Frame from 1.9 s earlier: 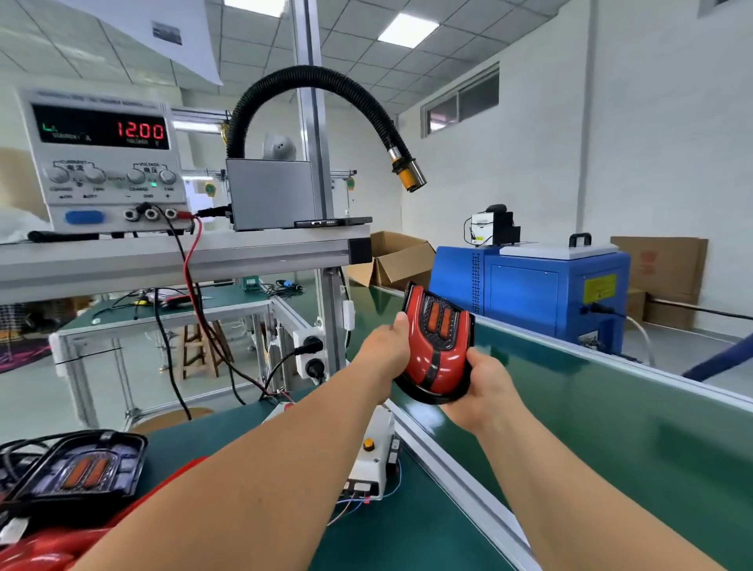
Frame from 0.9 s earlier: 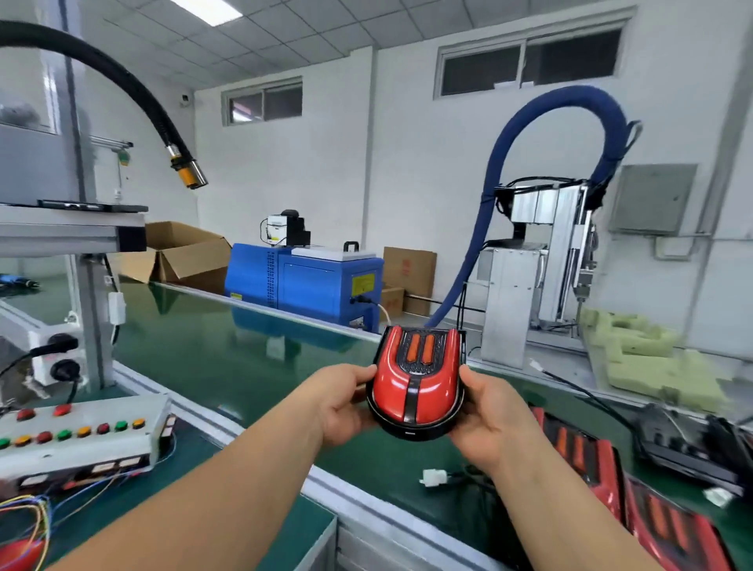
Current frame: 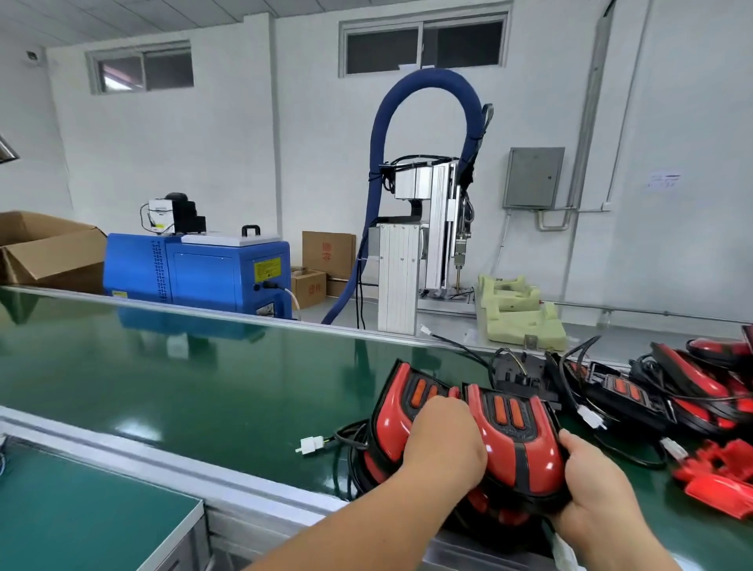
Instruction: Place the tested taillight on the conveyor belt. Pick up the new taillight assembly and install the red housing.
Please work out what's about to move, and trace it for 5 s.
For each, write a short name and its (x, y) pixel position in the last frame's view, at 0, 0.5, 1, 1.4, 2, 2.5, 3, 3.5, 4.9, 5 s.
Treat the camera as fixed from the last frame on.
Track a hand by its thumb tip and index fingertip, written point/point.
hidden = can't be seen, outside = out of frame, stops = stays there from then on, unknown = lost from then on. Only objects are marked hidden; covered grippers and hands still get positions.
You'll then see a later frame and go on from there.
red and black taillight: (513, 445) (519, 447) (532, 454) (570, 473) (587, 483) hidden hidden hidden hidden hidden
left hand: (455, 421)/(458, 427) (467, 416)/(464, 430) (478, 432)/(478, 444) (511, 458)/(504, 450) (531, 456)/(520, 465) (188, 398)/(202, 384) outside outside outside outside
right hand: (549, 427)/(520, 431) (575, 431)/(526, 448) (565, 447)/(543, 458) (607, 459)/(579, 473) unknown

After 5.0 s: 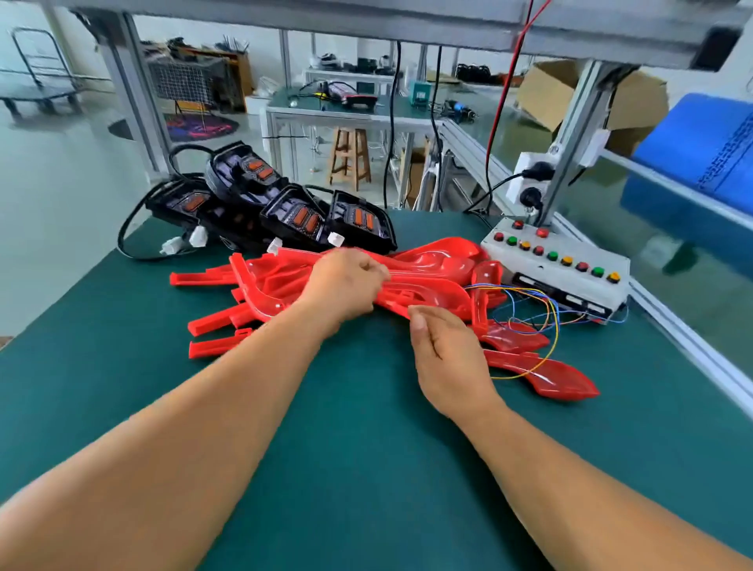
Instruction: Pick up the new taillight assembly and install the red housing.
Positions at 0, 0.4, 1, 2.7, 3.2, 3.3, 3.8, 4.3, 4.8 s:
black taillight assembly with cable and plug: (362, 221) (364, 221) (369, 185) (356, 240) (352, 282) (348, 325) (375, 376) (357, 354) (354, 365)
left hand: (381, 268)/(384, 285) (343, 210)/(332, 221) (320, 212)/(336, 218) (297, 237)/(325, 235) (341, 251)/(394, 267) (308, 213)/(350, 260) (241, 251)/(234, 255) (142, 224)/(171, 235) (405, 212)/(402, 222)
right hand: (416, 311)/(403, 322) (415, 315)/(399, 310) (415, 304)/(418, 283) (506, 238)/(466, 276) (463, 267)/(413, 264) (446, 283)/(400, 292) (432, 314)/(445, 360) (424, 320)/(439, 362) (428, 320)/(424, 338)

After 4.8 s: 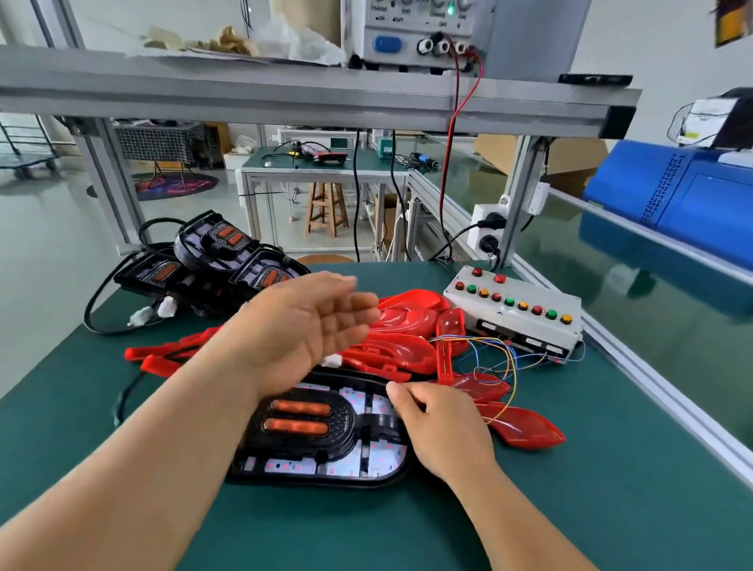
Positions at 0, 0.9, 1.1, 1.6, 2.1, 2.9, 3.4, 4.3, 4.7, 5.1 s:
black taillight assembly with cable and plug: (324, 429) (322, 426) (323, 429) (327, 416) (333, 428) (334, 430) (317, 425) (330, 394) stops
curved red housing piece: (394, 352) (397, 278) (380, 330) (345, 441) (344, 467) (355, 466) (332, 458) (333, 431) stops
left hand: (356, 284)/(354, 293) (353, 280)/(358, 300) (325, 324)/(354, 313) (296, 439)/(316, 421) (304, 469)/(314, 448) (306, 477)/(326, 449) (278, 451)/(248, 402) (279, 430)/(290, 387) (278, 432)/(290, 389) (285, 435)/(294, 393)
right hand: (392, 379)/(391, 395) (394, 381)/(409, 416) (394, 381)/(412, 421) (399, 379)/(421, 424) (396, 380)/(418, 423) (398, 377)/(417, 425) (367, 447)/(366, 414) (378, 420)/(375, 376) stops

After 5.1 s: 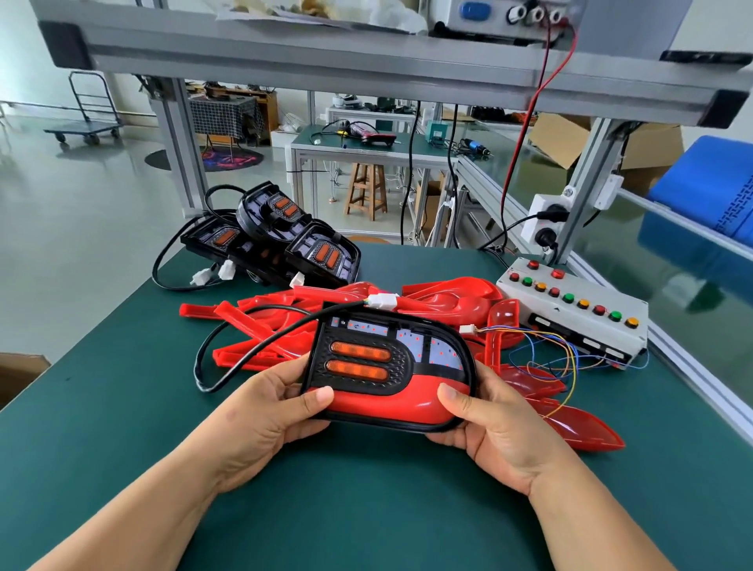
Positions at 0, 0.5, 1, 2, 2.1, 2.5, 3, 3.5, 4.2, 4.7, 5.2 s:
black taillight assembly with cable and plug: (387, 369) (379, 397) (380, 392) (377, 393) (378, 394) (378, 395) (382, 400) (377, 396) stops
curved red housing piece: (391, 404) (388, 433) stops
curved red housing piece: (254, 331) (261, 333) (258, 319) (410, 346) (413, 347) (417, 349) (413, 351) (396, 344) stops
left hand: (344, 400)/(349, 362) (237, 319)/(271, 299) (234, 315)/(251, 306) (352, 326)/(355, 338) (354, 324)/(362, 325) (360, 339)/(369, 317) (357, 341)/(371, 330) (325, 329)/(350, 321) (340, 345)/(353, 332) (342, 340)/(353, 330) (346, 342)/(355, 334)
right hand: (435, 399)/(428, 361) (432, 413)/(419, 373) (434, 407)/(423, 368) (431, 403)/(421, 364) (431, 403)/(420, 364) (433, 407)/(421, 364) (436, 335)/(412, 353) (438, 327)/(412, 359) (434, 344)/(420, 351) (435, 339)/(421, 349) (433, 345)/(420, 343)

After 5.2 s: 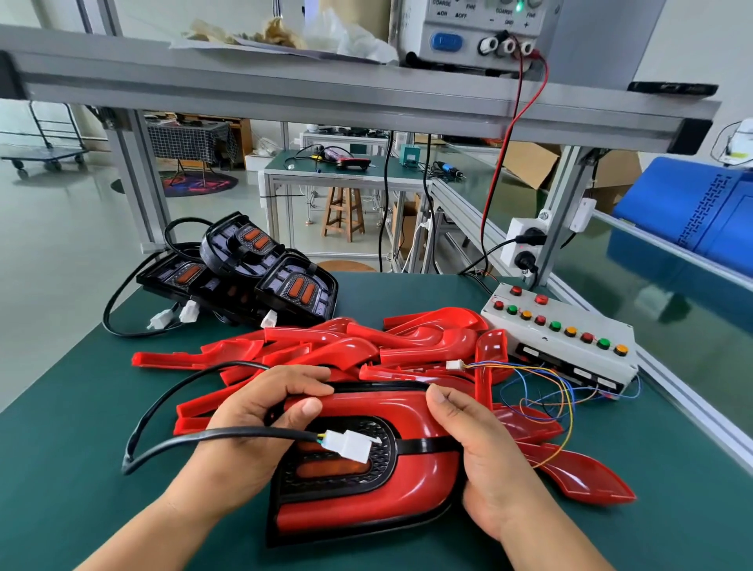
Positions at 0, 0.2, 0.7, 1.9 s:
black taillight assembly with cable and plug: (362, 461) (361, 460) (362, 457) (358, 445)
curved red housing piece: (372, 505) (371, 503) (371, 500) (357, 498)
left hand: (322, 402)/(333, 389) (313, 391)/(329, 381) (315, 397)/(325, 373) (308, 377)/(328, 373)
right hand: (421, 398)/(406, 395) (416, 391)/(398, 396) (417, 400)/(402, 398) (418, 381)/(401, 402)

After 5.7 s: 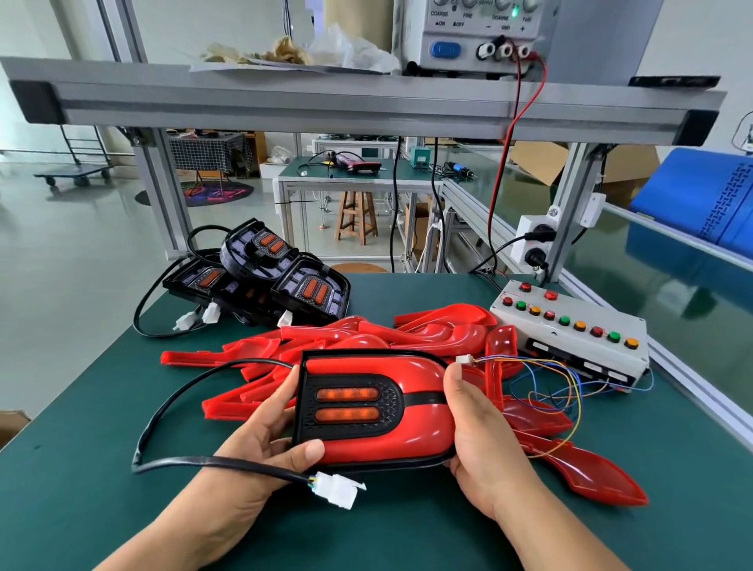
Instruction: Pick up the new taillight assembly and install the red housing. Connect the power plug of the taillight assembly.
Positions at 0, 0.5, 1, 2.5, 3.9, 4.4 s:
black taillight assembly with cable and plug: (374, 409) (375, 414) (388, 436) (384, 453) stops
curved red housing piece: (386, 445) (385, 450) (393, 472) (394, 494) stops
curved red housing piece: (386, 369) (383, 374) (399, 392) (402, 407) stops
small white connector with colored wires: (464, 359) (464, 359) (464, 359) (464, 347) (441, 344) (455, 351)
right hand: (444, 365)/(414, 378) (438, 368)/(418, 390) (457, 379)/(436, 409) (484, 337)/(476, 340) (447, 339)/(446, 349) (461, 336)/(494, 329)

